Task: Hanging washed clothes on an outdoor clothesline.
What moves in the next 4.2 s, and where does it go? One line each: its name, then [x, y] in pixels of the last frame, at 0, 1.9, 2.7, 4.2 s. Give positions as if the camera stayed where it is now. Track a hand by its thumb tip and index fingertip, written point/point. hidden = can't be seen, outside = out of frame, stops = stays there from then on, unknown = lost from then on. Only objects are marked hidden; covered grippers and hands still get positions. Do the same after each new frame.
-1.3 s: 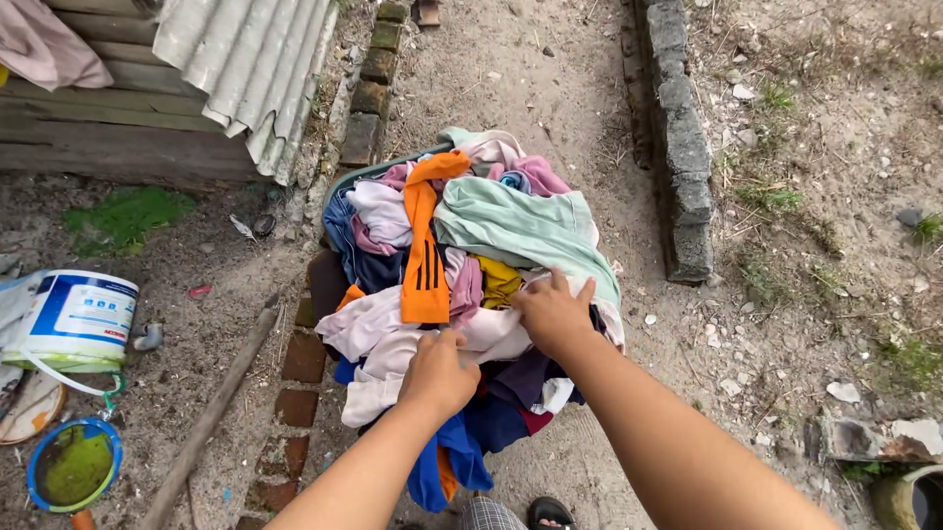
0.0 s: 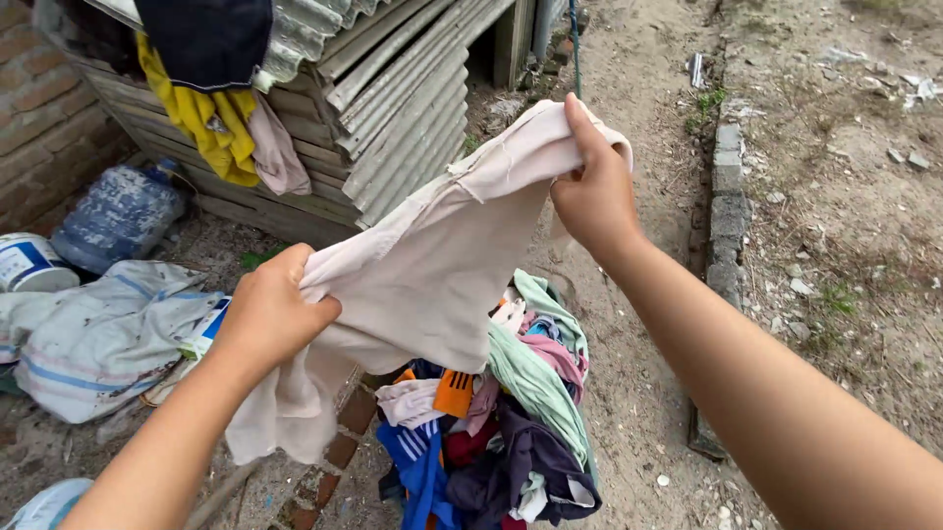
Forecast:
pale pink button shirt: [413, 280] hidden hidden [510, 80]

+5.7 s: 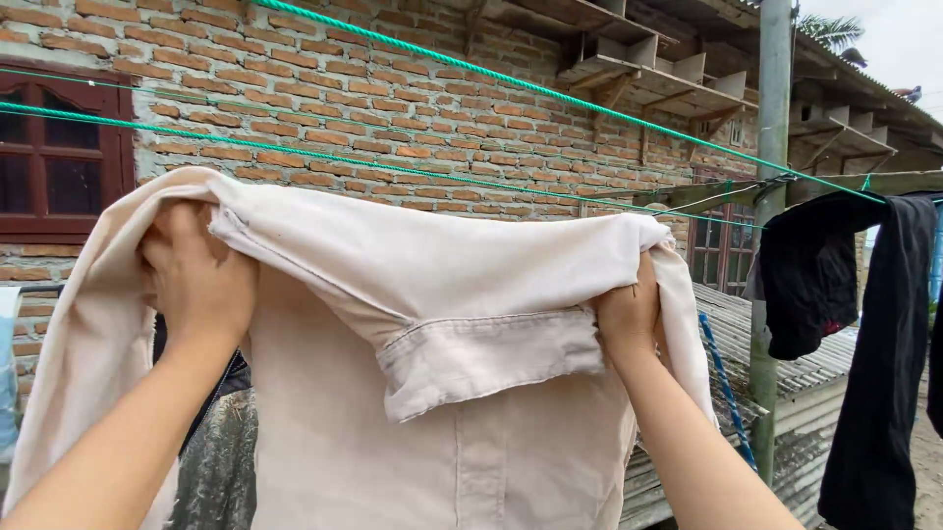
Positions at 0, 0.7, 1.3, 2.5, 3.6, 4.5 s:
pale pink button shirt: [427, 368] [481, 268] [469, 277] [528, 315] [515, 359] [464, 351]
left hand: [259, 234]/[207, 198] outside [269, 153]/[270, 137] [136, 67]/[157, 82] [274, 251]/[280, 231] [410, 274]/[417, 246]
right hand: [619, 245]/[607, 233] [615, 111]/[618, 88] [557, 162]/[559, 143] [661, 283]/[666, 270] [610, 263]/[618, 269] [669, 284]/[665, 302]

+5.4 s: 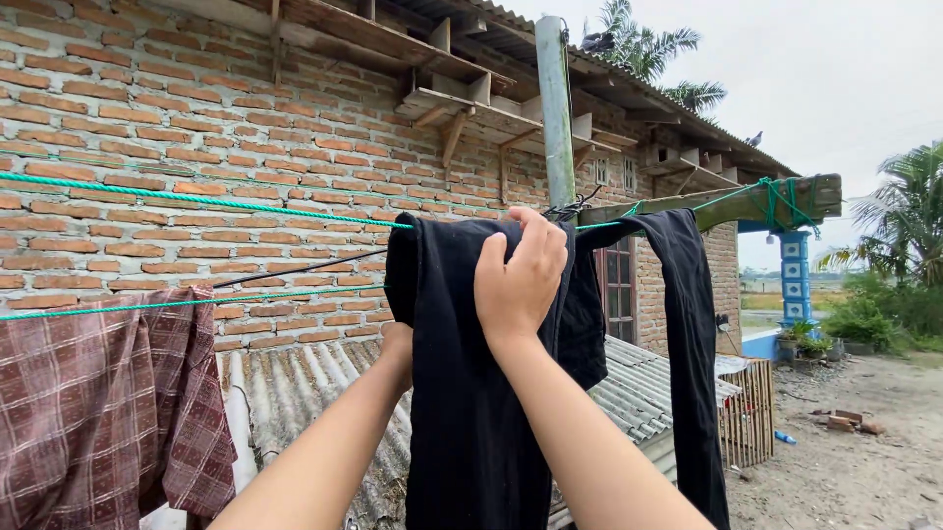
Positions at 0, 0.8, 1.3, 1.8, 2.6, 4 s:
black jeans with red embroidery: [516, 331] [497, 321] [512, 294] [463, 299] [487, 327] [448, 360]
left hand: [415, 326]/[397, 320] [376, 423]/[372, 361] [156, 393]/[150, 340] unknown
right hand: [503, 236]/[517, 216] [642, 276]/[656, 306] [694, 353]/[663, 335] [691, 413]/[678, 411] [601, 147]/[639, 110] [505, 238]/[527, 200]

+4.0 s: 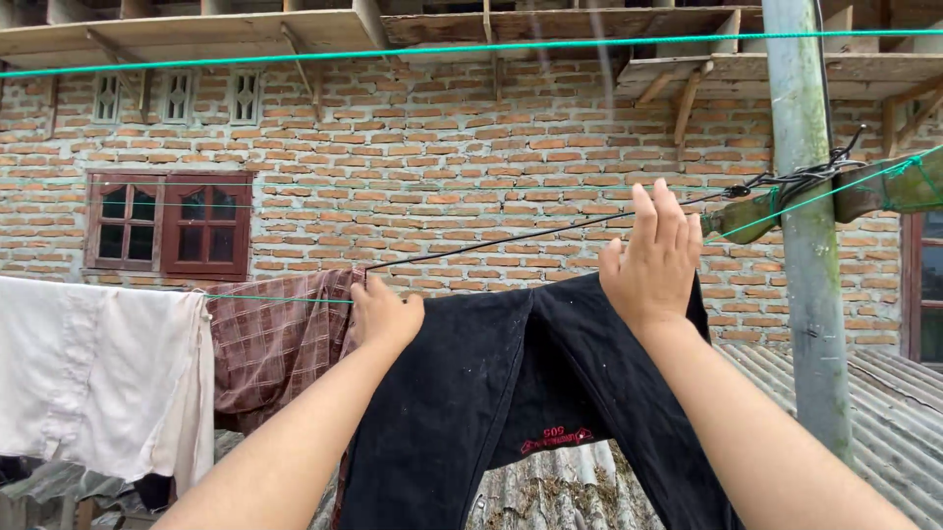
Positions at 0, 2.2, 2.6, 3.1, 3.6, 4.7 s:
pale pink button shirt: [100, 375] [100, 375] [100, 375] [20, 353] [195, 347] [380, 368]
black jeans with red embroidery: [530, 375] [670, 325] [614, 359] stops
left hand: [413, 296]/[372, 276] [439, 309]/[427, 292] [220, 337]/[208, 322] [159, 326]/[150, 310] [289, 308]/[286, 302] [367, 264]/[366, 283]
right hand: [617, 238]/[643, 187] [725, 168]/[725, 170] [380, 290]/[381, 292] [208, 308]/[208, 314] [307, 267]/[316, 281] [484, 299]/[483, 305]

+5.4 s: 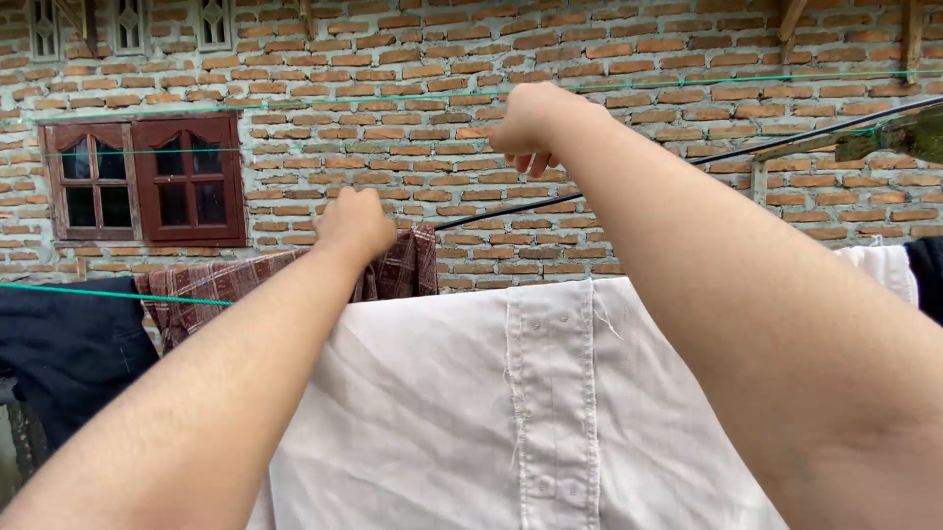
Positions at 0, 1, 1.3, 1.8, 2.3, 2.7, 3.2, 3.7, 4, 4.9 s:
maroon plaid shirt: [273, 280] [408, 284] [548, 240] [769, 204] outside [820, 138] [824, 187] stops
dark trousers with white stitching: [74, 346] [74, 346] [74, 346] [74, 346] [74, 346] [74, 346] [74, 346] [74, 346] [74, 346] [60, 333]
left hand: [384, 231]/[373, 212] [367, 237]/[357, 236] [413, 208]/[401, 205] [659, 144]/[623, 129] [540, 156]/[526, 151] [561, 143]/[559, 138] [547, 113]/[539, 112] [250, 131]/[248, 166] [70, 242]/[80, 271] outside/[1, 309]
right hand: [509, 146]/[519, 164] [536, 201]/[543, 213] [723, 162]/[721, 172] [860, 101]/[866, 113] outside outside [770, 69]/[762, 93] [386, 24]/[370, 61] [126, 182]/[116, 209] [207, 236]/[258, 241]

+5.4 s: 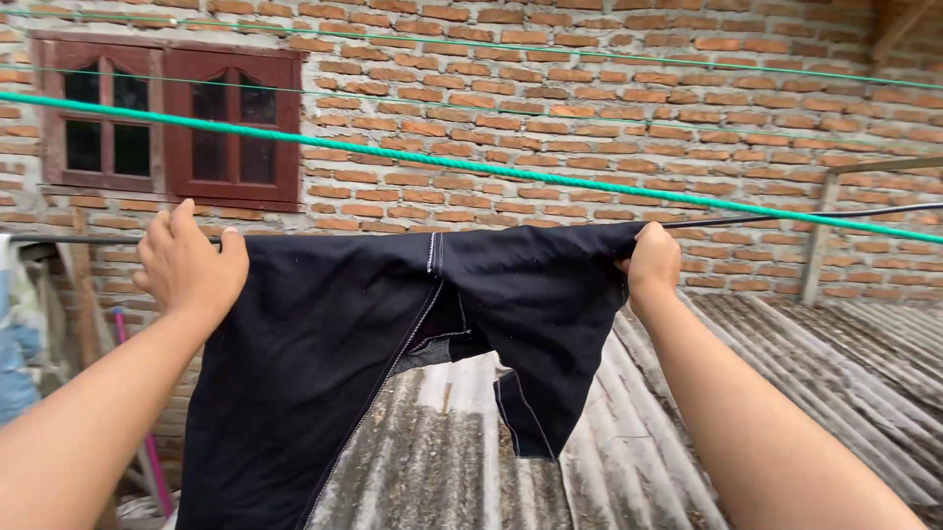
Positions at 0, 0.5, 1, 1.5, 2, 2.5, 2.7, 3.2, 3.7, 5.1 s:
dark trousers with white stitching: [413, 324] [627, 333] [756, 317] [783, 301] [759, 295] hidden hidden hidden [607, 510] hidden
floral pillowcase: [18, 331] [18, 331] [18, 331] [18, 331] [18, 331] [18, 331] [18, 331] outside [71, 341] [427, 330]
left hand: [233, 237]/[181, 208] [573, 209]/[553, 210] [746, 210]/[713, 225] [749, 188]/[712, 200] [635, 187]/[610, 197] [215, 267]/[191, 238] [37, 325]/[5, 300] outside [92, 358]/[82, 329] outside
right hand: [644, 229]/[630, 242] [870, 228]/[855, 235] outside outside [883, 164]/[893, 149] [317, 182]/[309, 183] [133, 254]/[148, 264] [50, 289]/[75, 263] [280, 275]/[265, 275] [337, 312]/[336, 314]

